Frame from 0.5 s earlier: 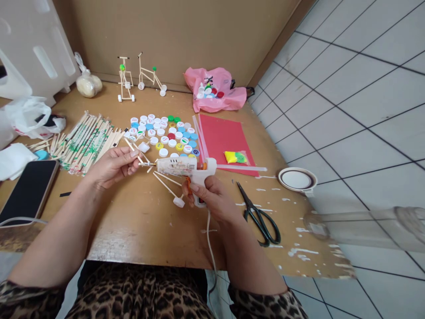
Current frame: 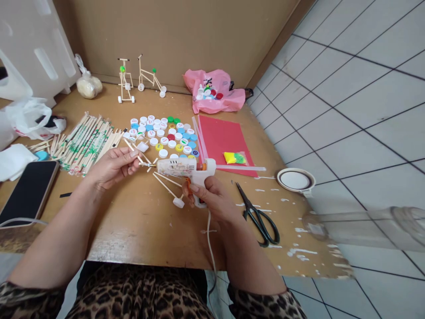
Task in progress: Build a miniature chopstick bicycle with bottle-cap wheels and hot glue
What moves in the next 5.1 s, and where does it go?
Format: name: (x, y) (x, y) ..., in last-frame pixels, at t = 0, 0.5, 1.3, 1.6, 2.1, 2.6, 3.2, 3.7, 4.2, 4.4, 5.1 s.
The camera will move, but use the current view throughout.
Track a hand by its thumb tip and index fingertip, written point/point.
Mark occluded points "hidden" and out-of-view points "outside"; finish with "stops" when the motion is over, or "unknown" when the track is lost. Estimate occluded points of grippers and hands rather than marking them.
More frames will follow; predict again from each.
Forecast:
white hot glue gun: (191, 173) (230, 167) (246, 189) stops
triangular chopstick axle with two bottle-cap wheels: (172, 188) (172, 188) (172, 188) (164, 182) (164, 175) (163, 183) (165, 180) (167, 171) (159, 169) (158, 169) (164, 173)
left hand: (144, 155)/(139, 156) (141, 147)/(134, 151) (142, 141)/(132, 152) (141, 141)/(131, 152) (145, 146)/(135, 157) (147, 149)/(137, 158) (148, 149)/(138, 158) (150, 150)/(138, 160) (150, 148)/(140, 158) stops
right hand: (190, 184)/(186, 195) (219, 175)/(221, 181) (196, 184)/(197, 179) (164, 187)/(166, 180) (163, 179)/(164, 169) (160, 178)/(156, 171) (158, 178)/(156, 167) (164, 171)/(159, 153) (158, 174)/(154, 151) (158, 176)/(151, 154) (162, 173)/(157, 158)

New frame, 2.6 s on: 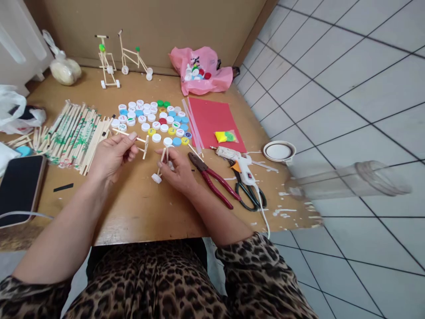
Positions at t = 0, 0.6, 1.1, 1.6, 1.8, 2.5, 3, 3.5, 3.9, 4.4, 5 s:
triangular chopstick axle with two bottle-cap wheels: (162, 164) (163, 161) (164, 153) (156, 151) (155, 151) (162, 154) (157, 154) (158, 155) stops
right hand: (158, 161)/(153, 155) (156, 161)/(152, 151) (161, 154)/(153, 136) (156, 158)/(149, 135) (156, 159)/(146, 138) (159, 156)/(152, 142) (156, 156)/(149, 142) (155, 155)/(151, 143) (155, 154)/(151, 143) (154, 155)/(150, 143) (154, 153)/(154, 143)

